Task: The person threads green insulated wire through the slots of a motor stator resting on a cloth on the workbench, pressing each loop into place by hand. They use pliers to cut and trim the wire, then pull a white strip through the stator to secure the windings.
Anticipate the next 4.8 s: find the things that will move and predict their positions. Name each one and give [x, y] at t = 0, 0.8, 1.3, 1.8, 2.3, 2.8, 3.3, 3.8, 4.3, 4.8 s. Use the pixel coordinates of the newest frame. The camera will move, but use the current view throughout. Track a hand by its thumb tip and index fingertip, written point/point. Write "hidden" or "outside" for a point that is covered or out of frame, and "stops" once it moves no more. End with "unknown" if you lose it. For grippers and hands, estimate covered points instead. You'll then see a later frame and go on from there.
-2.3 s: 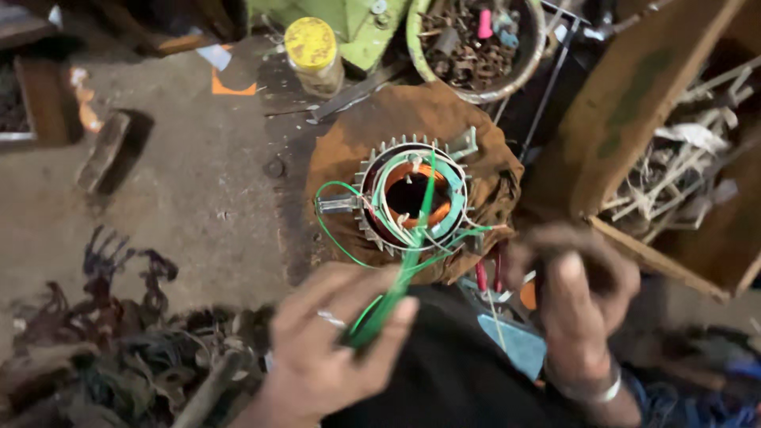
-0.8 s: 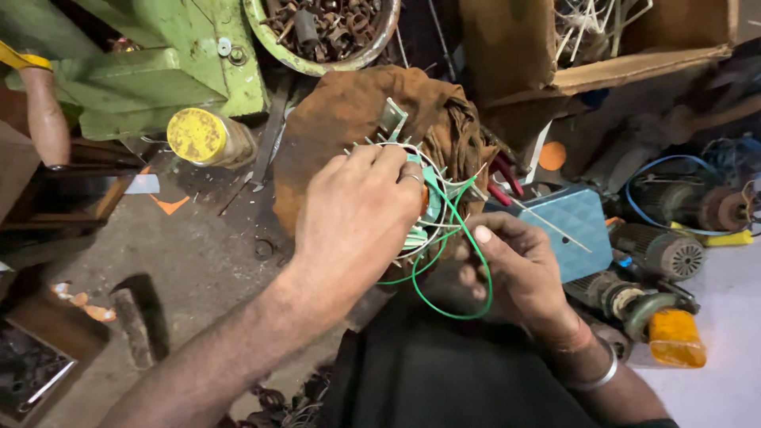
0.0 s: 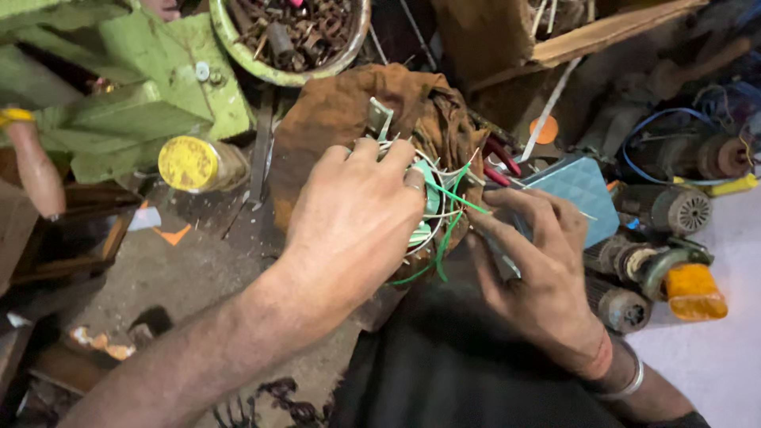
green insulated wires: [458, 204] [446, 189] [452, 179] [453, 180] [454, 185] [448, 213] [436, 223] [434, 240] [440, 228] [439, 239]
left hand: [392, 217]/[394, 205] [412, 215]/[399, 195] [404, 203]/[418, 172] [406, 207]/[399, 204] [407, 217]/[401, 200] [408, 238]/[388, 228] [404, 246]/[377, 236] [413, 219]/[410, 212] [412, 214]/[407, 203] [444, 180]/[436, 174]
right hand: [478, 245]/[476, 214] [438, 222]/[442, 198] [441, 215]/[442, 193] [443, 223]/[456, 196] [452, 237]/[455, 213] [439, 273]/[463, 224] [439, 269]/[450, 228] [437, 266]/[434, 235] [440, 257]/[438, 228] [487, 186]/[500, 172]

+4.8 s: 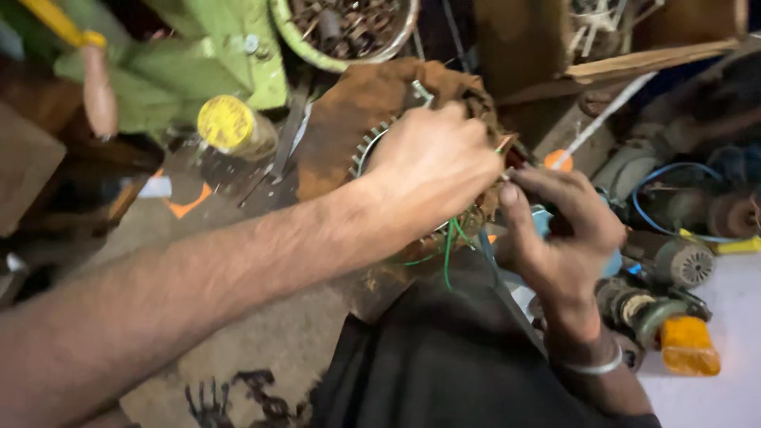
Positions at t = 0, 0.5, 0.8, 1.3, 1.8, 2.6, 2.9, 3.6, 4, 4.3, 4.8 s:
green insulated wires: [452, 232] [444, 236] [446, 234] [448, 240] [450, 241] [451, 256] [479, 234] [480, 236] [475, 238] [491, 247] [510, 239]
left hand: [465, 176]/[457, 170] [443, 210]/[428, 176] [442, 218]/[430, 175] [450, 224]/[428, 191] [450, 221]/[429, 187] [449, 199]/[447, 178] [470, 186]/[458, 178] [477, 176]/[469, 174] [461, 189]/[454, 182] [449, 206]/[438, 199] [452, 213]/[439, 205]
right hand: [507, 186]/[521, 173] [466, 166]/[474, 149] [459, 176]/[466, 156] [456, 194]/[451, 174] [462, 178]/[454, 162] [497, 187]/[506, 163] [367, 307]/[387, 281] [335, 246]/[364, 232] [386, 275]/[406, 248] [409, 291]/[402, 260] [429, 287]/[414, 254]

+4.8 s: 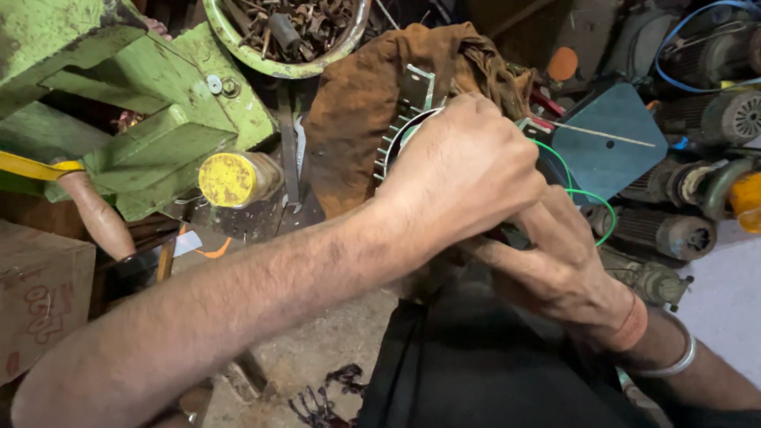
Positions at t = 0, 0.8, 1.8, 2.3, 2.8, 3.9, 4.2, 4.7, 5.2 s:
green insulated wires: [567, 190] [510, 184] [483, 185] [481, 181] [492, 185] [487, 187] [484, 191] [476, 195] [474, 222]
left hand: [492, 183]/[475, 180] [418, 228]/[422, 199] [430, 223]/[426, 195] [425, 230]/[419, 204] [439, 226]/[430, 205] [452, 227]/[440, 203] [456, 227]/[443, 200] [432, 220]/[459, 161] [453, 252]/[483, 175]
right hand: [495, 266]/[469, 242] [472, 274]/[452, 236] [504, 192]/[503, 161] [474, 257]/[496, 163] [487, 248]/[517, 167] [502, 243]/[494, 199] [503, 233]/[496, 205] [497, 235]/[493, 207] [491, 236]/[491, 208]

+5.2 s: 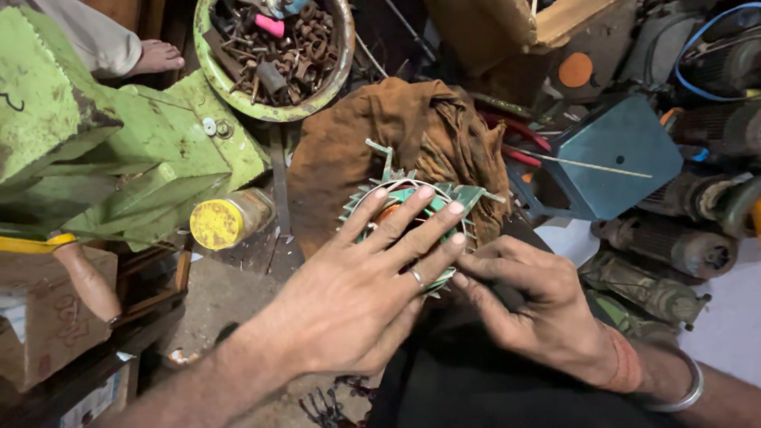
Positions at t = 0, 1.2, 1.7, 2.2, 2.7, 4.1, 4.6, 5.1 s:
green insulated wires: [447, 271] [460, 266] [475, 266] [476, 271] [479, 266] [481, 263] [477, 254] [431, 221]
left hand: [420, 307]/[450, 234] [447, 276]/[474, 227] [453, 286]/[466, 247] [452, 282]/[461, 255] [450, 274]/[459, 256] [447, 272]/[456, 254] [442, 267]/[448, 245] [478, 292]/[495, 258]
right hand: [464, 285]/[463, 260] [478, 280]/[472, 259] [479, 277]/[479, 260] [491, 276]/[476, 277] [501, 291]/[490, 255] [501, 296]/[527, 282] [501, 280]/[531, 276] [498, 274]/[521, 271]

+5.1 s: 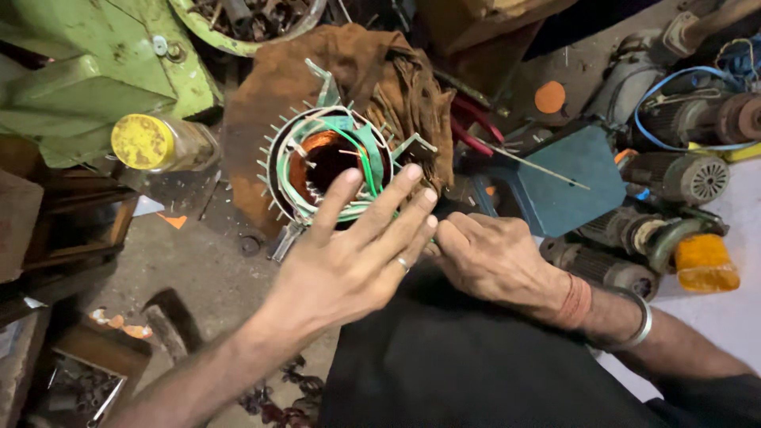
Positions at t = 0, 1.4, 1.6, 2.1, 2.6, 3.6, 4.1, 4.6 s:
green insulated wires: [375, 184] [449, 252] [446, 255] [439, 245] [430, 236] [375, 173] [433, 233] [432, 233]
left hand: [404, 253]/[425, 220] [409, 250]/[431, 223] [407, 246]/[427, 221] [400, 243]/[429, 214] [431, 275]/[425, 208] [415, 247]/[420, 229] [423, 259]/[423, 216] [402, 240]/[442, 206]
right hand: [431, 247]/[453, 245] [452, 233]/[440, 254] [450, 239]/[439, 261] [444, 253]/[430, 255] [436, 262]/[426, 249] [437, 263]/[442, 244] [436, 250]/[438, 213] [443, 239]/[440, 217]

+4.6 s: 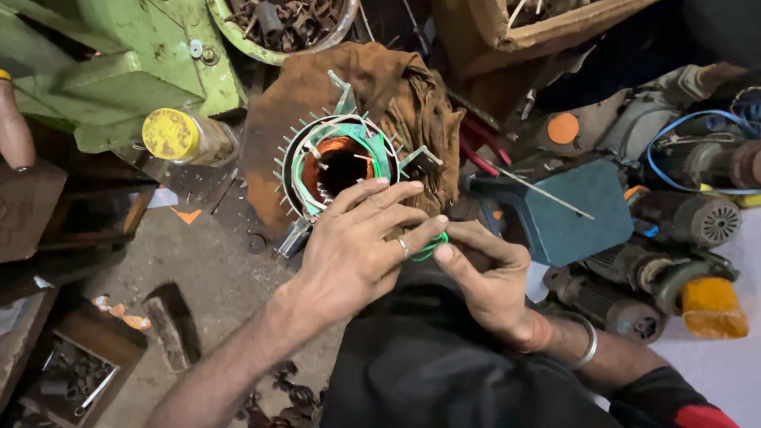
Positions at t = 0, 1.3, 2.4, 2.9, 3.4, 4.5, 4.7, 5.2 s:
green insulated wires: [433, 245] [446, 240] [424, 233] [415, 238] [415, 228] [426, 216] stops
left hand: [403, 248]/[444, 217] [428, 237]/[451, 209] [463, 254]/[454, 234] [460, 252]/[457, 239] [458, 240]/[455, 230] [467, 227]/[480, 217] stops
right hand: [444, 252]/[442, 231] [453, 261]/[444, 240] [469, 263]/[458, 254] [484, 136]/[485, 151] [439, 99]/[448, 74] [524, 284]/[503, 255] [525, 287]/[500, 257] [524, 266]/[494, 265]

